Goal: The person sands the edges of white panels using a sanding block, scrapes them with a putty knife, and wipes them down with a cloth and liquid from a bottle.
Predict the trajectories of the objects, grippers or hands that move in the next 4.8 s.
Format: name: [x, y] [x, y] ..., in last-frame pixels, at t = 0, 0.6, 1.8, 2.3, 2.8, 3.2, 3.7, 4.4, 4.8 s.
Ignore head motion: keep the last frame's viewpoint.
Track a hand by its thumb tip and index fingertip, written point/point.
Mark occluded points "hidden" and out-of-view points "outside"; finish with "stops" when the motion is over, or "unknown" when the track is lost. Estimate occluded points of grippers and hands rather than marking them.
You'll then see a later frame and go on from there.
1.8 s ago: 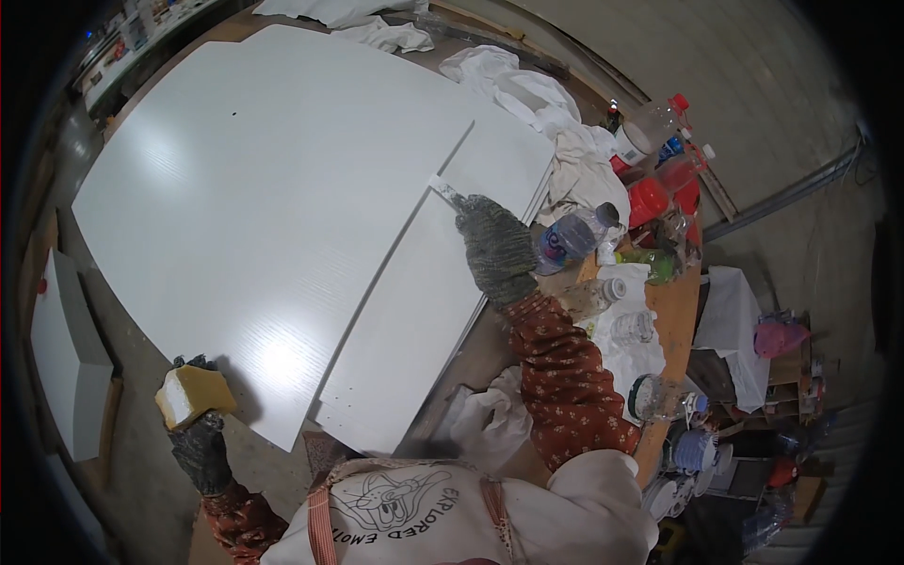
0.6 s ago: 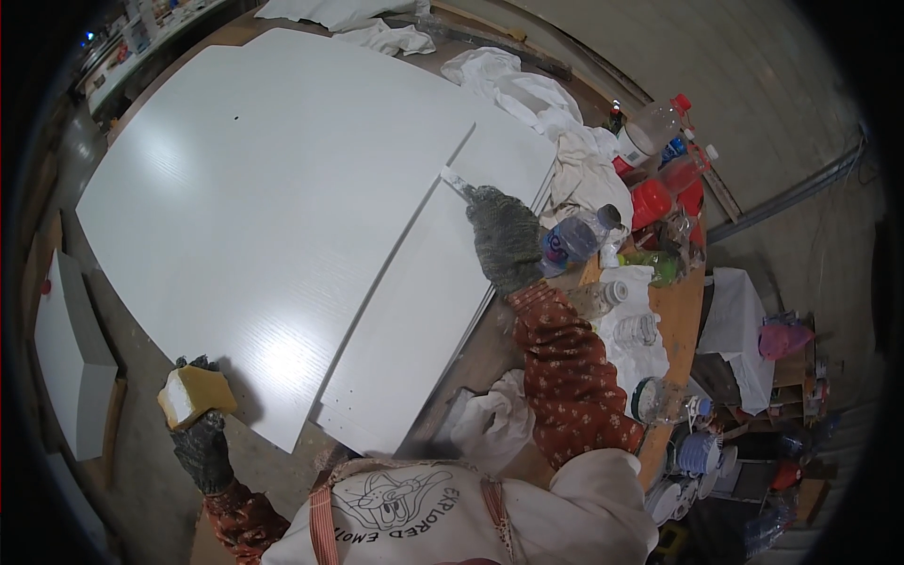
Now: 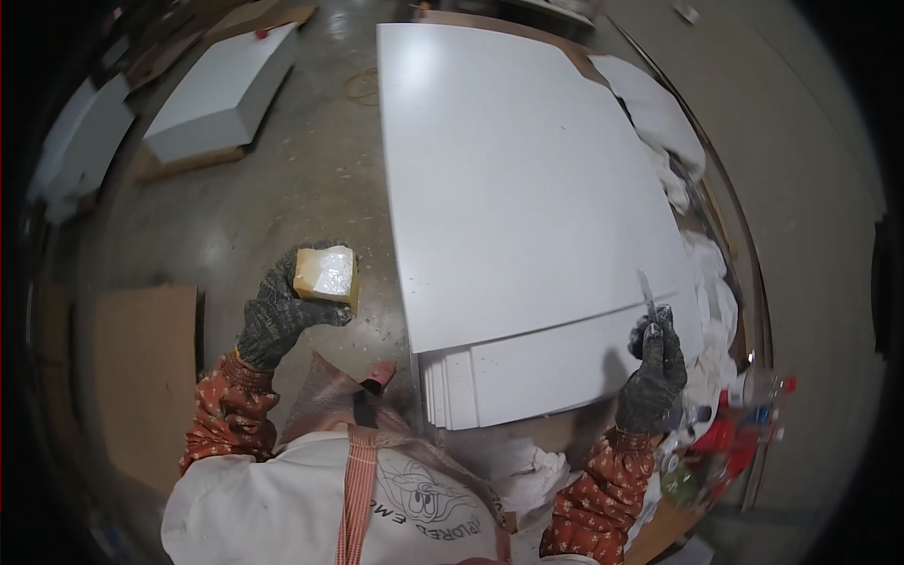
yellow block with white putty: [326, 275] [290, 277] [429, 56] [484, 50] [516, 62] [544, 72] [556, 76] [554, 64] [548, 64]
putty-coated scraper knife: [647, 297] [647, 229] [601, 132] [517, 156] [493, 136] [484, 149] [473, 151] [498, 98] [559, 134]
left hand: [347, 318]/[333, 253] [311, 314]/[287, 252] [430, 74]/[435, 51] [474, 57]/[493, 52] [504, 68]/[526, 66] [529, 76]/[553, 76] [545, 78]/[565, 83] [548, 69]/[559, 67] [541, 67]/[552, 66]
right hand: [660, 335]/[660, 316] [664, 276]/[653, 247] [616, 139]/[610, 141] [490, 155]/[506, 164] [463, 139]/[479, 136] [449, 141]/[473, 141] [434, 136]/[463, 137] [470, 94]/[498, 88] [525, 133]/[546, 129]

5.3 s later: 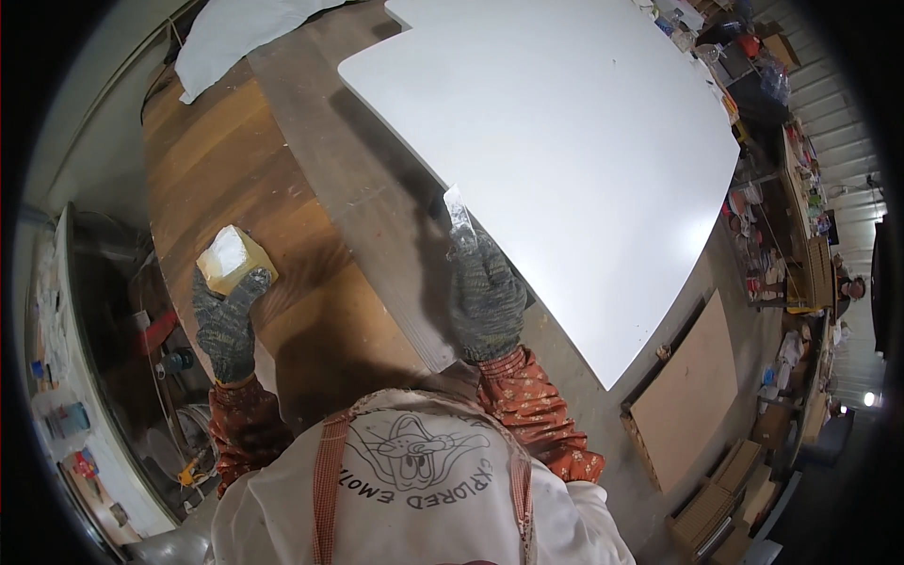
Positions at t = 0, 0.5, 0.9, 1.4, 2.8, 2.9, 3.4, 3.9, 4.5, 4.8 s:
yellow block with white putty: [234, 260] [251, 238] [244, 242] [242, 246] [257, 246] [256, 245] [255, 246] [261, 244] [293, 240] [332, 219]
putty-coated scraper knife: [458, 212] [463, 224] [460, 226] [457, 225] [444, 210] [446, 217] [453, 224] [456, 235] [469, 238] [488, 273]
left hand: [254, 276]/[230, 244] [261, 257]/[242, 225] [258, 259]/[243, 228] [255, 260]/[241, 233] [269, 262]/[254, 228] [270, 261]/[256, 228] [268, 261]/[256, 230] [273, 261]/[261, 232] [316, 262]/[280, 218] [345, 252]/[313, 190]
right hand: [461, 272]/[468, 237] [457, 299]/[470, 261] [446, 292]/[466, 253] [443, 285]/[472, 248] [454, 252]/[455, 229] [461, 255]/[460, 233] [469, 255]/[458, 237] [472, 274]/[457, 253] [486, 278]/[477, 258] [510, 313]/[500, 290]

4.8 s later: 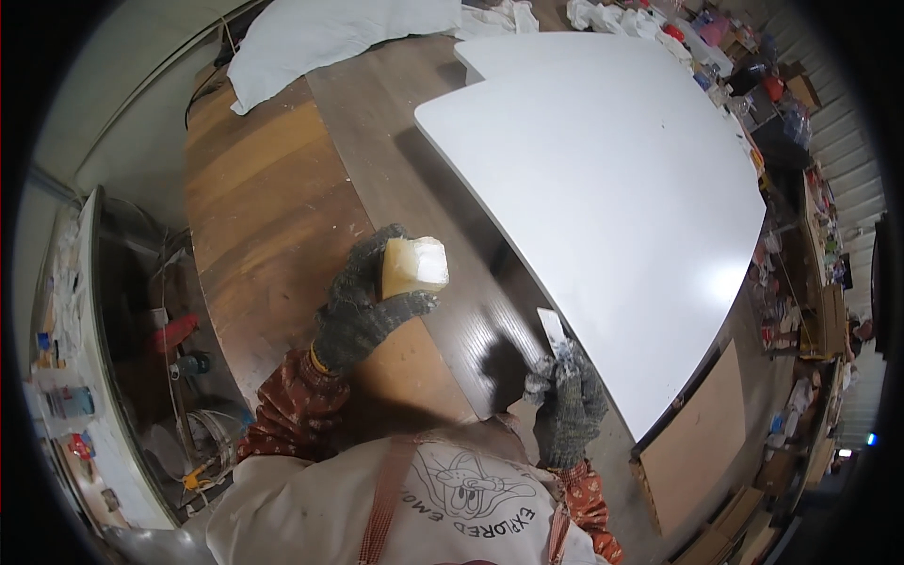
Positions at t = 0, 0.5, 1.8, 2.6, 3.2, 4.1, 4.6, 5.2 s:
yellow block with white putty: [414, 267] [358, 204] [449, 241] [400, 213] [412, 214] [382, 200] [282, 107] [367, 48]
putty-coated scraper knife: [554, 332] [557, 351] [605, 422] [599, 342] [588, 348] [615, 341] [620, 374] [586, 352]
large white panel: [621, 219] [621, 219] [621, 219] [621, 219] [621, 219] [621, 219] [621, 219] [549, 108]
left hand: [423, 301]/[398, 236] [368, 232]/[350, 172] [449, 273]/[445, 198] [397, 237]/[382, 175] [408, 236]/[391, 173] [390, 224]/[362, 177] [276, 114]/[294, 105] [353, 51]/[369, 47]
right hand: [571, 370]/[562, 348] [569, 384]/[566, 364] [608, 450]/[604, 435] [615, 372]/[609, 359] [598, 386]/[602, 370] [621, 365]/[614, 354] [606, 402]/[608, 386] [583, 385]/[584, 370]

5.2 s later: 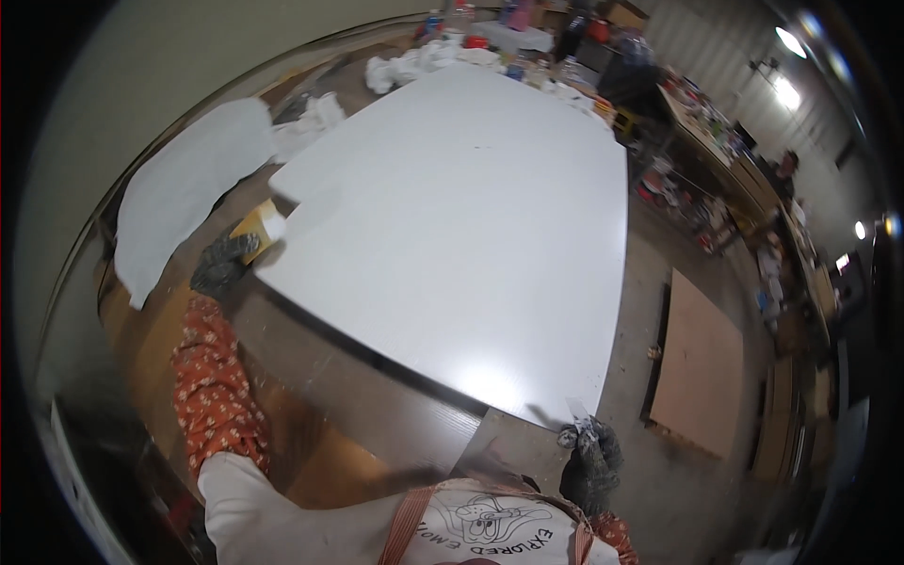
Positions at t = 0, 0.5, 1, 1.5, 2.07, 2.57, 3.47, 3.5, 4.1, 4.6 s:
yellow block with white putty: [258, 229] [286, 260] [381, 369] [577, 346] [446, 382] [461, 383] [396, 389] [404, 396] [636, 176] [625, 182]
putty-coated scraper knife: [579, 414] [582, 397] [670, 307] [633, 189] [613, 372] [606, 386] [661, 314] [667, 310] [687, 215] [631, 94]
large white panel: [459, 240] [472, 235] [498, 238] [500, 210] [534, 146] stops
left hand: [249, 240]/[258, 225] [277, 264]/[283, 251] [379, 384]/[372, 368] [577, 372]/[569, 353] [458, 417]/[443, 395] [478, 402]/[445, 368] [424, 415]/[391, 377] [446, 413]/[405, 383] [653, 198]/[633, 191] [638, 190]/[609, 194]
right hand: [590, 437]/[584, 426] [591, 417]/[582, 409] [671, 320]/[663, 313] [642, 195]/[640, 182] [627, 376]/[615, 371] [616, 400]/[607, 392] [661, 335]/[654, 326] [668, 330]/[661, 320] [687, 237]/[686, 224] [634, 105]/[630, 98]

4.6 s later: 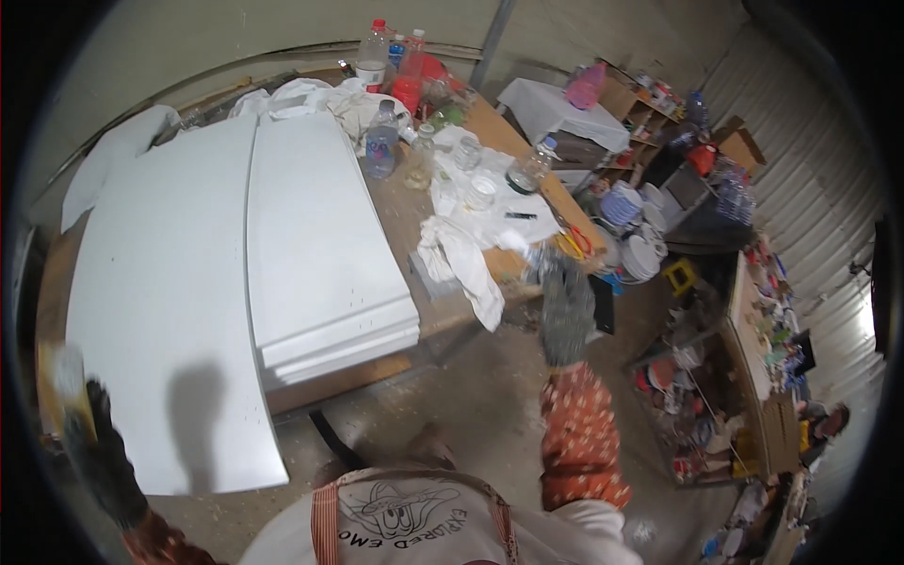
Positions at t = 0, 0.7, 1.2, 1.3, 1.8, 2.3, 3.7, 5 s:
yellow block with white putty: [66, 388] outside [300, 478] [326, 419] [433, 267] [542, 194] [318, 386] [202, 428]
putty-coated scraper knife: [520, 247] [488, 141] [488, 141] [488, 141] hidden hidden hidden hidden
clear cut bottle with blue cap: [531, 167] [531, 167] [529, 157] [513, 164] [495, 182] [484, 174] stops
white wiping cloth: [460, 264] [460, 264] [460, 264] [460, 264] [460, 264] [463, 273] [270, 547] [106, 462]
left hand: [78, 412]/[81, 390] [285, 544]/[263, 492] [347, 462]/[306, 437] [373, 402]/[326, 384] [466, 275]/[432, 269] [475, 243]/[442, 218] [306, 554]/[279, 548] [120, 488]/[99, 468]
right hand: [546, 276]/[548, 256] [498, 136]/[502, 118] [540, 143]/[542, 123] [529, 147]/[529, 124] [507, 200]/[503, 168] [531, 218]/[531, 204] [345, 406]/[299, 328] [242, 435]/[246, 342]

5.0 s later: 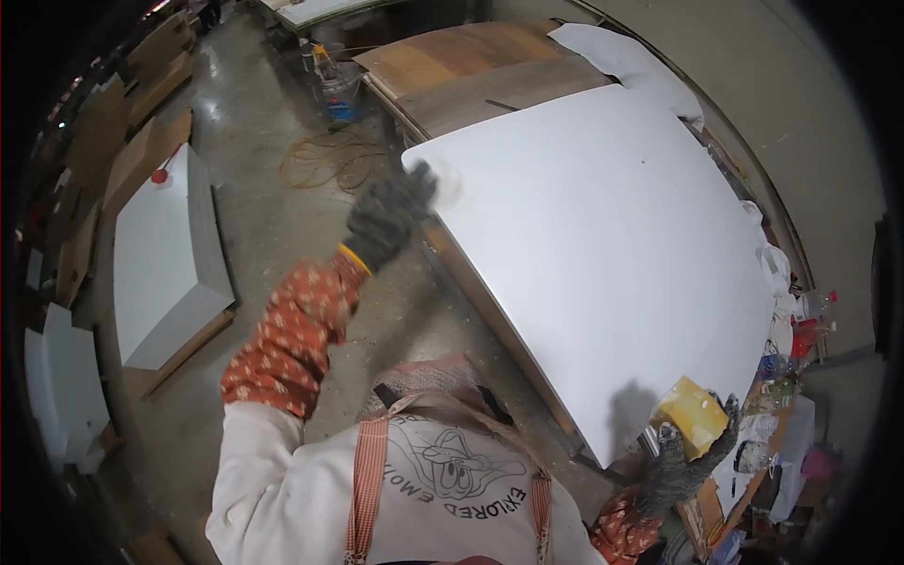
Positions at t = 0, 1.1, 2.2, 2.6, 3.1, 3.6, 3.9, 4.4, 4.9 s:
yellow block with white putty: [691, 415] [539, 217] [741, 440] [735, 438] [735, 438] [735, 438] hidden hidden hidden
large white panel: [607, 254] [607, 254] [598, 260] [589, 244] [577, 228] [645, 277] [647, 277] [645, 242] [632, 233]
white wiping cloth: [441, 186] [455, 184] [368, 218] [359, 211] [336, 200] [415, 210] [430, 263] [487, 289] [498, 300]
black flat blade: [733, 487] [733, 487] [733, 487] [733, 487] [731, 465] [704, 425] [671, 382] [548, 253] [527, 237]
left hand: [414, 208]/[433, 178] [466, 178]/[476, 155] [395, 178]/[390, 167] [399, 176]/[387, 166] [409, 179]/[393, 170] [436, 197]/[415, 186] [436, 223]/[423, 216] [493, 266]/[489, 252] [510, 271]/[509, 256]
right hand: [669, 433]/[715, 403] [532, 247]/[600, 254] [740, 443]/[740, 448] [734, 463]/[738, 464] [736, 470]/[735, 469] [747, 484]/[755, 477] [761, 397]/[766, 380] [564, 279]/[563, 248] [533, 279]/[538, 241]

